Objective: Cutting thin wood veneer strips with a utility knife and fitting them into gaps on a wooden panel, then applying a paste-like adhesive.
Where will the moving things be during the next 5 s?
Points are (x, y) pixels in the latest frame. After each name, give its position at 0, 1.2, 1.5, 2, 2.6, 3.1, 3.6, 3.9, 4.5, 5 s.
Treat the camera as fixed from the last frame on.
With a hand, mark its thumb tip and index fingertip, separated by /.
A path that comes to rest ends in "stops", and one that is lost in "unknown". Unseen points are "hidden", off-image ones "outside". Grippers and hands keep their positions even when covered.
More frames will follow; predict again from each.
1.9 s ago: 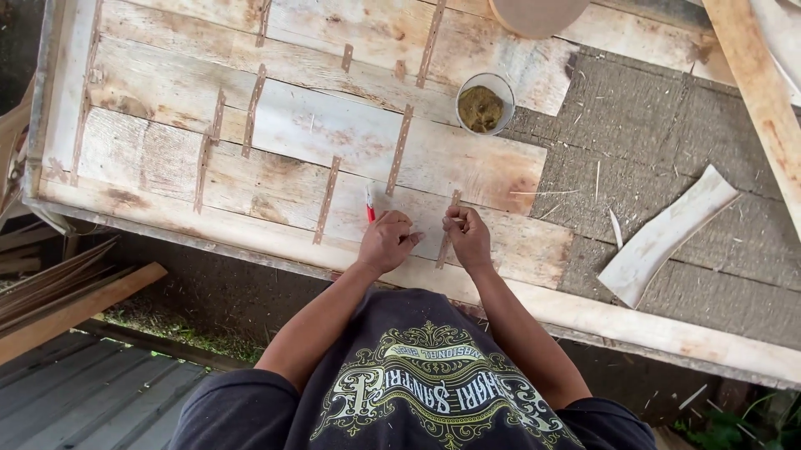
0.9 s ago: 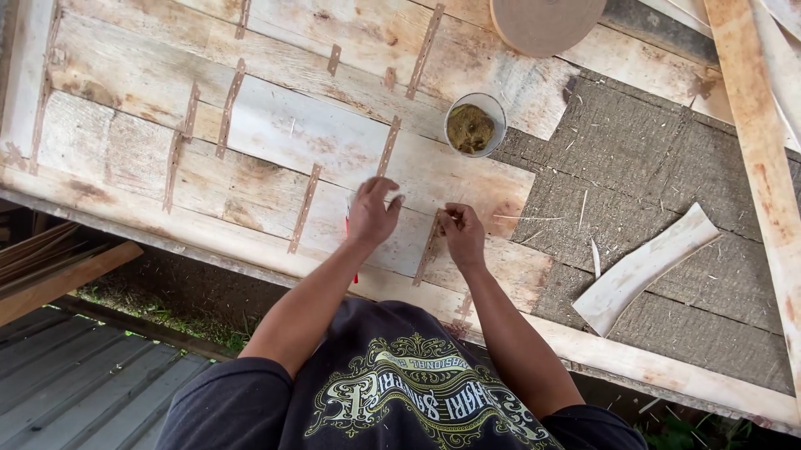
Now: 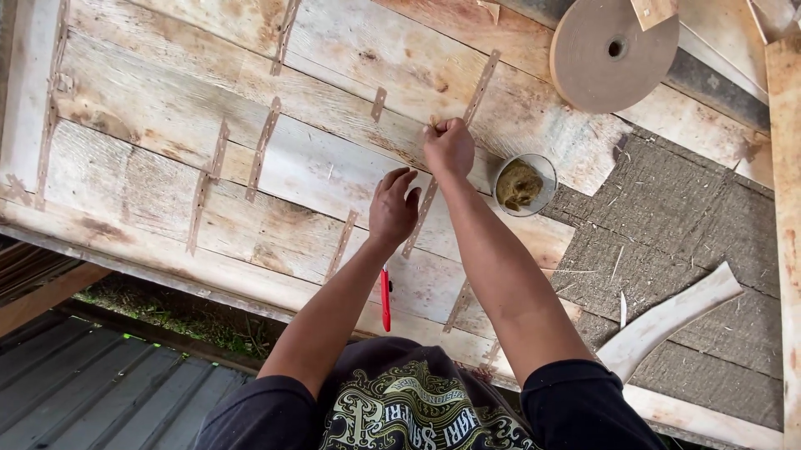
short piece of brown paper tape: (433, 124) (496, 241) (510, 246) (536, 201) (541, 188) (541, 188) (539, 187) (531, 192) (452, 190) (410, 166)
left hand: (418, 191)/(416, 173) (489, 235)/(491, 232) (512, 237)/(511, 240) (511, 199)/(512, 183) (531, 184)/(520, 144) (531, 183)/(519, 147) (519, 181)/(513, 147) (510, 190)/(499, 153) (380, 175)/(382, 148) (390, 170)/(403, 137)
right hand: (424, 128)/(437, 131) (502, 243)/(501, 244) (519, 240)/(513, 242) (545, 203)/(543, 204) (546, 189)/(555, 188) (548, 182)/(567, 182) (554, 181)/(559, 180) (540, 190)/(552, 188) (455, 195)/(456, 194) (411, 174)/(412, 178)

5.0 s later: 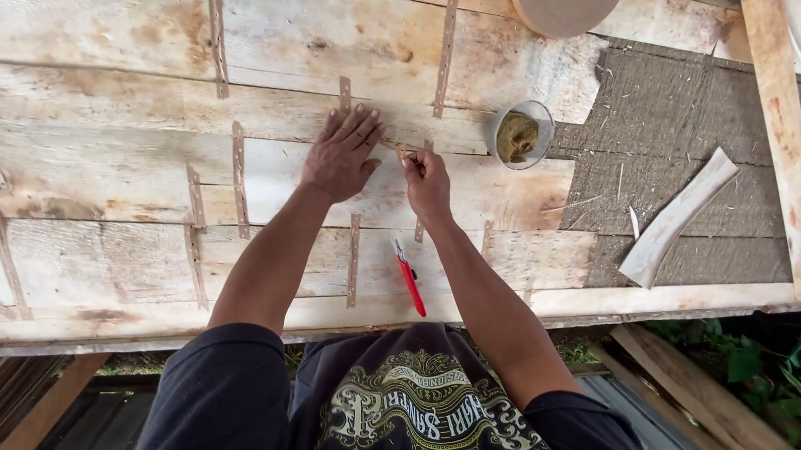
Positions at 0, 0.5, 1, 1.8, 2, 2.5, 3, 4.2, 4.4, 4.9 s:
short piece of brown paper tape: (402, 153) (393, 156) (378, 154) (391, 156) (391, 157) (391, 152) (397, 153) (356, 146) (354, 147) (350, 150)
left hand: (381, 162)/(384, 124) (368, 142)/(382, 129) (371, 140)/(380, 129) (369, 140)/(382, 127) (370, 141)/(383, 128) (364, 140)/(383, 127) (318, 140)/(337, 132) (317, 137)/(326, 127) stops
right hand: (405, 160)/(407, 163) (396, 162)/(396, 157) (380, 161)/(382, 164) (397, 160)/(397, 163) (397, 159)/(397, 161) (398, 157)/(399, 157) (402, 157)/(402, 157) (358, 157)/(358, 157) stops

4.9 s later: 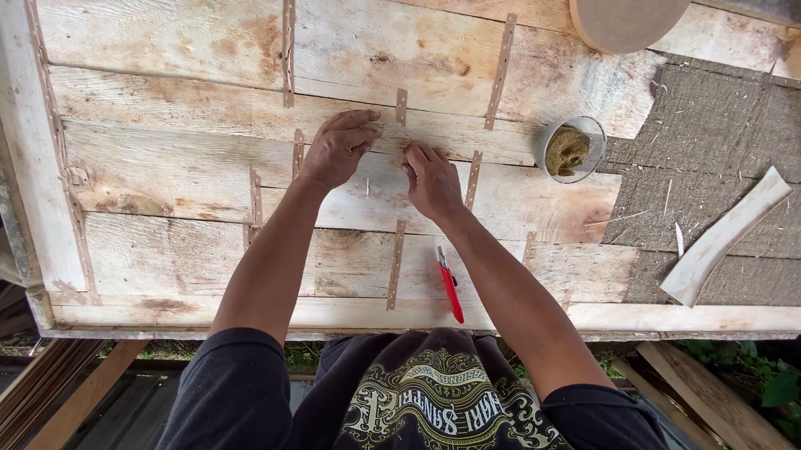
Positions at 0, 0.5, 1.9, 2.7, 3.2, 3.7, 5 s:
red utility knife: (449, 286) (449, 286) (449, 286) (449, 286) (449, 286) (449, 286) (457, 158)
short piece of brown paper tape: (400, 160) (399, 160) (377, 153) (380, 154) (380, 154) hidden hidden
left hand: (372, 143)/(381, 132) (373, 141)/(380, 135) (364, 152)/(377, 151) (362, 151)/(381, 148) (363, 149)/(380, 149) (396, 162)/(398, 140) (432, 176)/(421, 137)
right hand: (404, 164)/(408, 167) (405, 165)/(408, 169) (379, 157)/(386, 169) (389, 179)/(384, 172) (398, 193)/(379, 165) (429, 237)/(449, 225) (452, 164)/(461, 161)

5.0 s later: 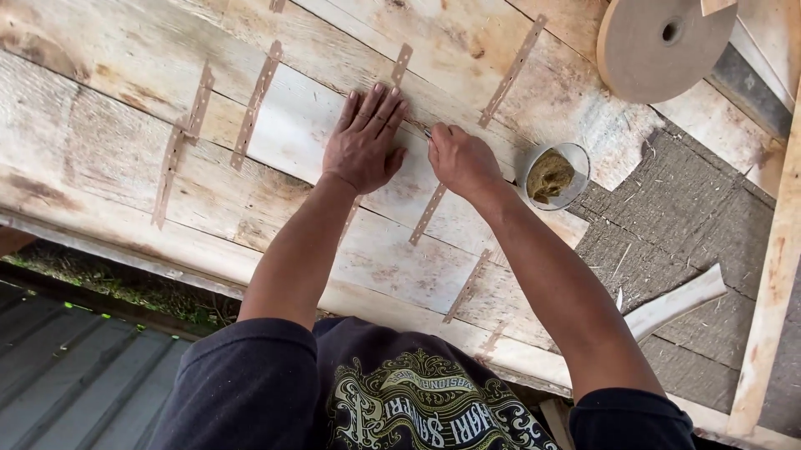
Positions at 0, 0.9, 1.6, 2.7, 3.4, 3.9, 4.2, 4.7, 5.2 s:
red utility knife: (438, 140) (438, 139) (437, 135) (453, 150) (435, 137) stops
right hand: (431, 145)/(441, 146) (432, 141)/(441, 143) (437, 142)/(443, 143) (455, 151)/(462, 154) (438, 142)/(443, 141) (446, 143)/(451, 142) (438, 142)/(446, 142) (433, 139)/(439, 137) (434, 143)/(441, 145)

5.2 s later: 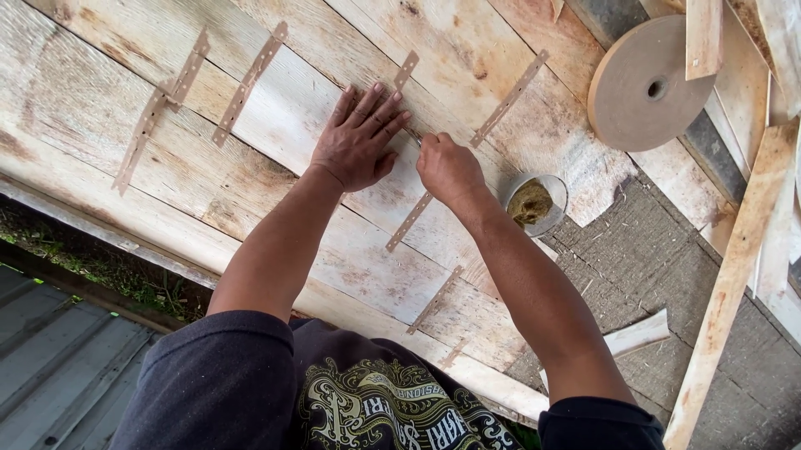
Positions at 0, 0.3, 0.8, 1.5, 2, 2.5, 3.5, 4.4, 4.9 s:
red utility knife: (425, 146) (427, 151) (438, 163) (431, 135) (448, 146) (444, 135) (436, 136) (412, 250) (415, 259)
left hand: (397, 153)/(409, 111) (399, 154)/(409, 112) (399, 154)/(410, 112) (391, 154)/(408, 112) (391, 153)/(406, 112) (390, 152)/(406, 113) (389, 156)/(404, 115) (384, 156)/(402, 121) (384, 136)/(394, 123)
right hand: (423, 153)/(429, 156) (427, 158)/(430, 157) (437, 174)/(441, 175) (411, 134)/(430, 133) (426, 142)/(440, 135) (421, 134)/(443, 129) (420, 146)/(440, 132) (403, 243)/(431, 238) (405, 253)/(426, 244)

